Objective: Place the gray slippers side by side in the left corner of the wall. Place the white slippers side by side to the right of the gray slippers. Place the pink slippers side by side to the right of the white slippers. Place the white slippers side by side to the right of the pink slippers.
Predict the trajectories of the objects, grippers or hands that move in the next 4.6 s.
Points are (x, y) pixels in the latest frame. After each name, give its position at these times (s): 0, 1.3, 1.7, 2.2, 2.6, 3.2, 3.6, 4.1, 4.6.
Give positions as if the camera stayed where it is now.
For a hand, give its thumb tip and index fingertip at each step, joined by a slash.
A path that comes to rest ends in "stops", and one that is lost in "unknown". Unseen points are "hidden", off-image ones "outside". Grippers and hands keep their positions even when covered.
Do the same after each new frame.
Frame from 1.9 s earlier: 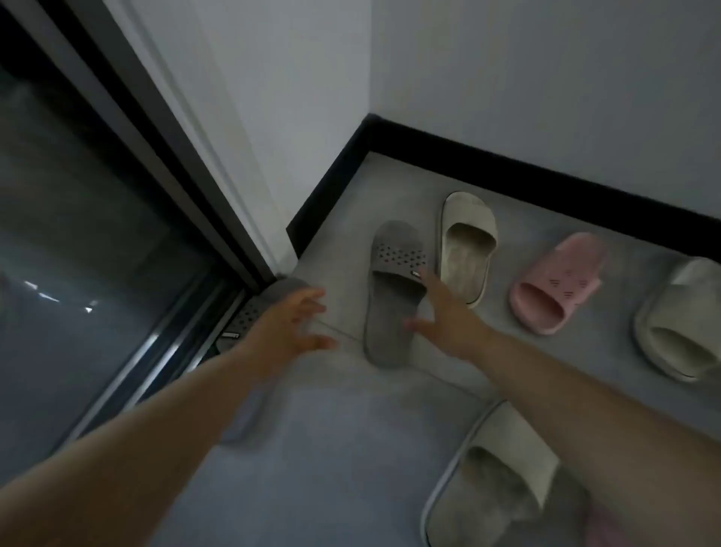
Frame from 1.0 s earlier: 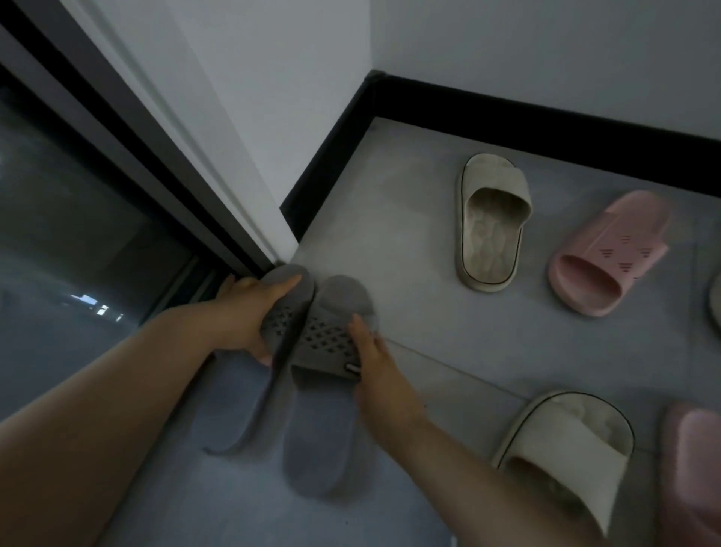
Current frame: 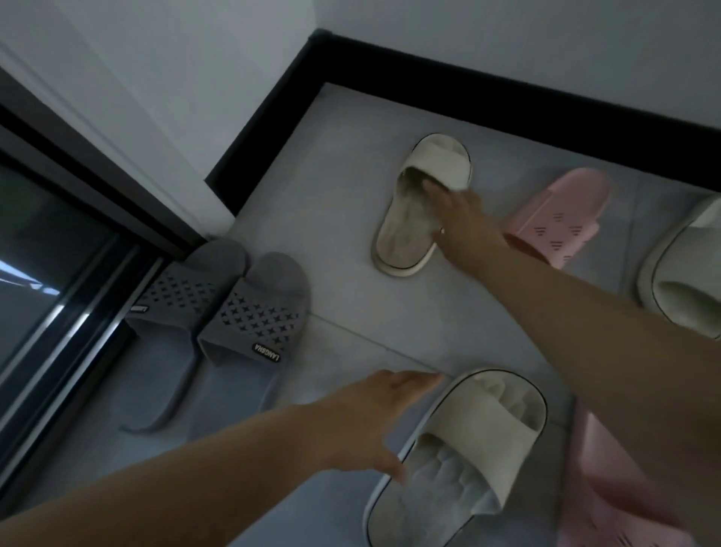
off-white slipper with black trim: (456, 465) (351, 357) (352, 382) (346, 392) stops
off-white slipper with black trim: (421, 205) (437, 433) (427, 449) (431, 425) stops
pink slipper: (558, 223) (558, 223) (558, 223) (558, 223) (573, 247) (566, 449) (557, 455) (572, 506) outside
pink slipper: (614, 496) (614, 496) (614, 496) (614, 496) (614, 496) outside outside (668, 532) (668, 532)
left hand: (415, 469)/(442, 363) (331, 337)/(368, 282) (330, 358)/(375, 305) (410, 398)/(448, 310) (475, 448)/(523, 373) (566, 485)/(608, 419) (556, 490)/(602, 444) (575, 541)/(602, 502) outside
right hand: (437, 227)/(432, 177) (484, 429)/(493, 365) (451, 453)/(462, 346) (542, 282)/(578, 215) (551, 297)/(612, 228) outside/(630, 434) outside/(647, 510) outside outside

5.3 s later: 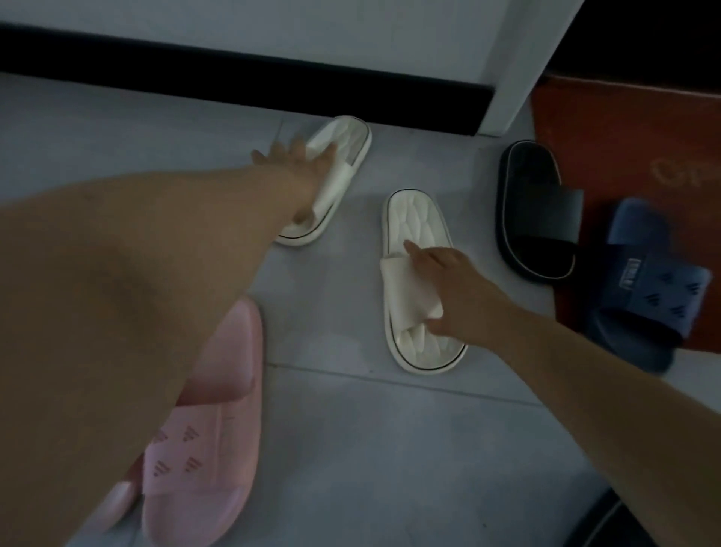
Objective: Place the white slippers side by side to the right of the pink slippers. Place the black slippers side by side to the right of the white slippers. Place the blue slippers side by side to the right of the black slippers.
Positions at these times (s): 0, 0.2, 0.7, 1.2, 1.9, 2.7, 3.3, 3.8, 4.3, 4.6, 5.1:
white slipper with black trim: (322, 180) (325, 206) (371, 388) (338, 459) (603, 453) (603, 453) (603, 453) (603, 453) (603, 453) (603, 453) hidden
white slipper with black trim: (420, 282) (424, 286) (449, 434) (460, 429) stops
black slipper with white trim: (539, 211) (539, 211) (539, 211) (539, 211) (539, 211) (532, 210) (530, 336) (574, 426) (548, 388) stops
black slipper with white trim: (608, 527) (608, 527) (608, 527) (608, 527) (608, 527) (608, 527) (608, 527) (608, 527) (649, 472) (617, 457) (633, 411)
blue slipper: (644, 285) (644, 285) (644, 285) (644, 285) (644, 285) (644, 285) (653, 289) outside outside outside outside
left hand: (307, 223)/(331, 145) (323, 253)/(334, 185) (369, 463)/(379, 369) (337, 488)/(364, 408) (558, 433)/(575, 320) (562, 268)/(562, 170) (567, 404)/(573, 320) (659, 522)/(673, 408) (714, 533)/(638, 472) (677, 516)/(615, 448) outside
right hand: (419, 325)/(407, 238) (424, 329)/(416, 243) outside/(440, 451) outside/(514, 453) outside/(707, 418) outside/(710, 445) (663, 328)/(684, 251) outside outside outside outside

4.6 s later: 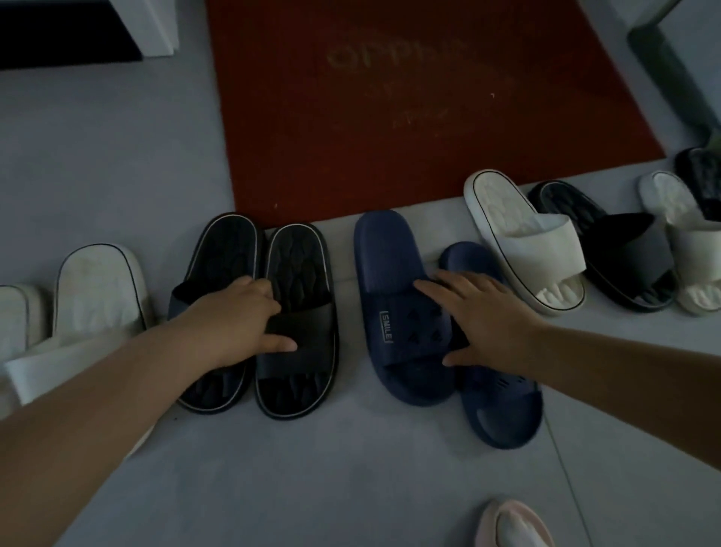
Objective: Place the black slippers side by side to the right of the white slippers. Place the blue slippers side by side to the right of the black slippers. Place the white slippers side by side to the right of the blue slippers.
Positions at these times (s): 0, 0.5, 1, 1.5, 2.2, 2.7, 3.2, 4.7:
black slipper with white trim: (296, 321) (300, 283) stops
blue slipper: (403, 308) (405, 325) (416, 281) stops
blue slipper: (492, 350) (483, 306) (501, 303) stops
white slipper with black trim: (526, 242) (526, 242) (526, 242) (552, 245) (629, 231) (629, 231) (639, 247) (644, 250)
white slipper with black trim: (684, 242) (684, 242) (684, 242) (684, 242) (659, 236) (618, 231) (620, 242) (622, 247)
black quilted slipper with white trim: (606, 246) (606, 246) (606, 246) (618, 250) outside (720, 230) (720, 230) (705, 236)
black quilted slipper with white trim: (703, 183) (703, 183) (703, 183) (703, 183) (703, 183) (703, 183) outside outside
left hand: (299, 348)/(284, 315) (431, 353)/(455, 301) (569, 257)/(551, 199) (575, 263)/(553, 214) (668, 243)/(638, 218) (612, 248)/(585, 202) (608, 263)/(604, 228) (622, 259)/(611, 226)
right hand: (435, 358)/(416, 268) (493, 308)/(500, 309) (675, 287)/(672, 211) (650, 277)/(639, 218) outside outside outside/(709, 217) outside/(717, 209)

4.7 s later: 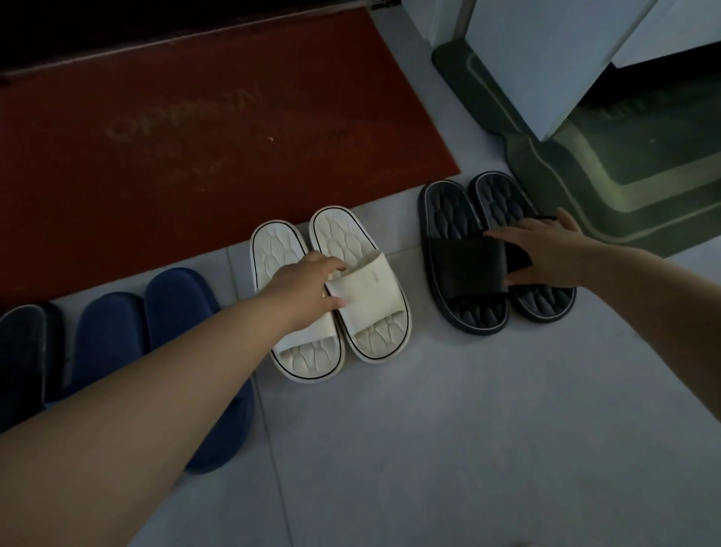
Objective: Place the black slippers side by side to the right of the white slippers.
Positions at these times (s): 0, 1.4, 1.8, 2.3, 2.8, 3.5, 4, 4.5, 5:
white slipper with black trim: (296, 301) (299, 301) (299, 299) (299, 298) (295, 301) (374, 341) (378, 303) (370, 296) (363, 293)
white slipper with black trim: (360, 284) (360, 283) (360, 283) (360, 283) (359, 285) (306, 368) (313, 317) (307, 314) (306, 312)
black quilted slipper with white trim: (464, 257) (518, 262) (514, 263) (518, 242) (513, 245) (489, 236) stops
black quilted slipper with white trim: (523, 246) (449, 262) (449, 262) (462, 253) (457, 254) (444, 244) stops
left hand: (346, 300)/(347, 263) (339, 309)/(341, 268) (340, 309)/(340, 270) (337, 310)/(338, 271) (354, 299)/(346, 284) (303, 353)/(295, 279) (300, 285)/(285, 265) (285, 290)/(275, 262) (288, 292)/(269, 261)
right hand: (497, 278)/(483, 225) (527, 276)/(566, 256) (485, 244)/(512, 209) (504, 229)/(496, 197) (454, 247)/(464, 188) (388, 338)/(389, 272) (400, 278)/(390, 242) (390, 271)/(383, 241) (404, 336)/(392, 282)

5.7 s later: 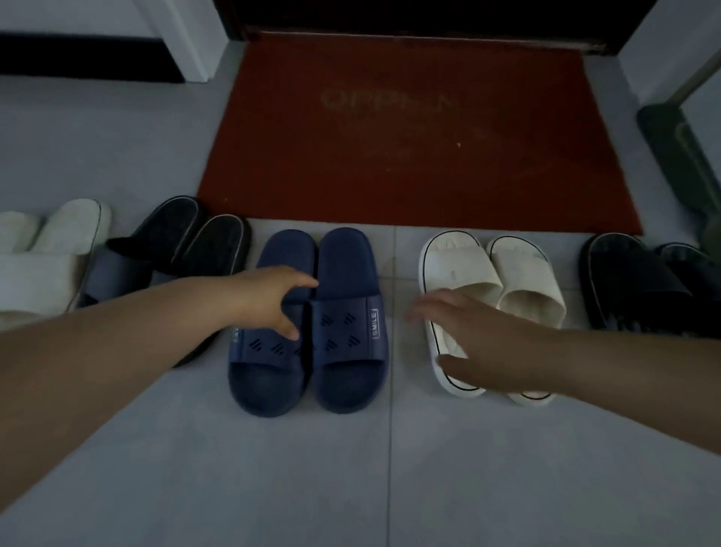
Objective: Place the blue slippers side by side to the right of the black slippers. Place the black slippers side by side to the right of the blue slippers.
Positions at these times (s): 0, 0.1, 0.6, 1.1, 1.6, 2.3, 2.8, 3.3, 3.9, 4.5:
black slipper with white trim: (141, 250) (141, 250) (141, 250) (141, 250) (141, 250) (141, 250) (141, 250) (141, 250) (103, 234) (165, 291)
black slipper with white trim: (203, 271) (203, 271) (203, 271) (203, 271) (203, 271) (203, 271) (203, 271) (203, 271) (137, 322) (140, 278)
blue slipper: (273, 325) (273, 325) (284, 313) (290, 316) (360, 348) (355, 320) (331, 301) stops
blue slipper: (349, 320) (349, 320) (351, 319) (355, 325) (288, 345) (290, 308) (294, 312) stops
left hand: (303, 337)/(320, 281) (292, 349)/(313, 291) (308, 297)/(331, 280) (332, 298)/(309, 276) (312, 339)/(314, 345) (265, 279)/(269, 267) (38, 308)/(54, 258) (68, 278)/(97, 225) (87, 240)/(93, 196) outside
right hand: (432, 353)/(397, 308) (389, 337)/(358, 279) (368, 331)/(357, 297) (400, 252)/(406, 199) (397, 319)/(385, 252) (367, 317)/(376, 242) (294, 309)/(278, 232) (161, 248)/(125, 228) (107, 262)/(110, 247) (131, 286)/(168, 278)

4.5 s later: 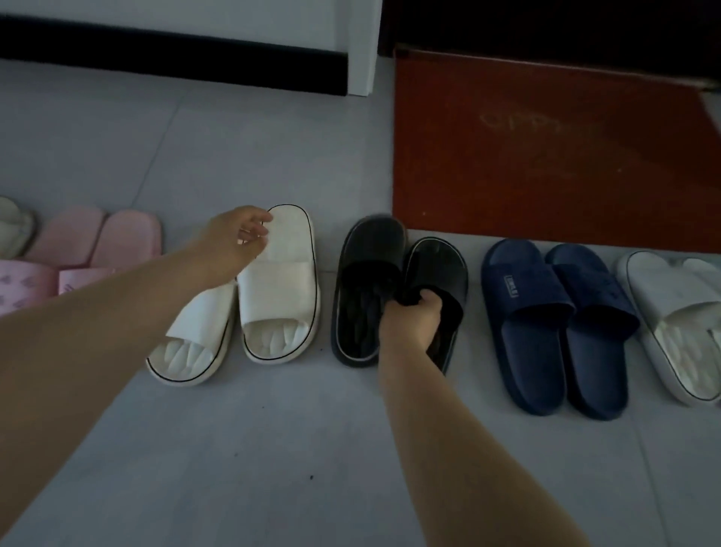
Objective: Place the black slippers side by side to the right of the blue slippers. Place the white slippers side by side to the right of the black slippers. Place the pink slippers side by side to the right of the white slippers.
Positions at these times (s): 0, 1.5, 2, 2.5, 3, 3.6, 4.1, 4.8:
pink slipper: (39, 265) (39, 265) (39, 265) (39, 265) (39, 265) (16, 240) (44, 295) (118, 290)
pink slipper: (110, 259) (110, 259) (110, 259) (110, 259) (110, 259) (30, 322) (13, 260) (66, 282)
white slipper with black trim: (201, 316) (189, 309) (229, 256) (282, 282) (298, 282) stops
white slipper with black trim: (278, 285) (251, 303) (164, 302) (204, 310) (221, 291) stops
black slipper with white trim: (434, 305) (375, 306) stops
black slipper with white trim: (370, 290) (348, 280) stops
left hand: (263, 237)/(271, 217) (135, 198)/(161, 191) (104, 166)/(127, 155) (122, 189)/(141, 178) (13, 180)/(32, 165) outside outside (28, 285)/(37, 246)
right hand: (395, 299)/(418, 291) (183, 323)/(216, 294) (182, 285)/(181, 270) (227, 293)/(256, 276) (89, 276)/(96, 236) (6, 269)/(22, 268) (16, 300)/(28, 276) (150, 280)/(164, 246)

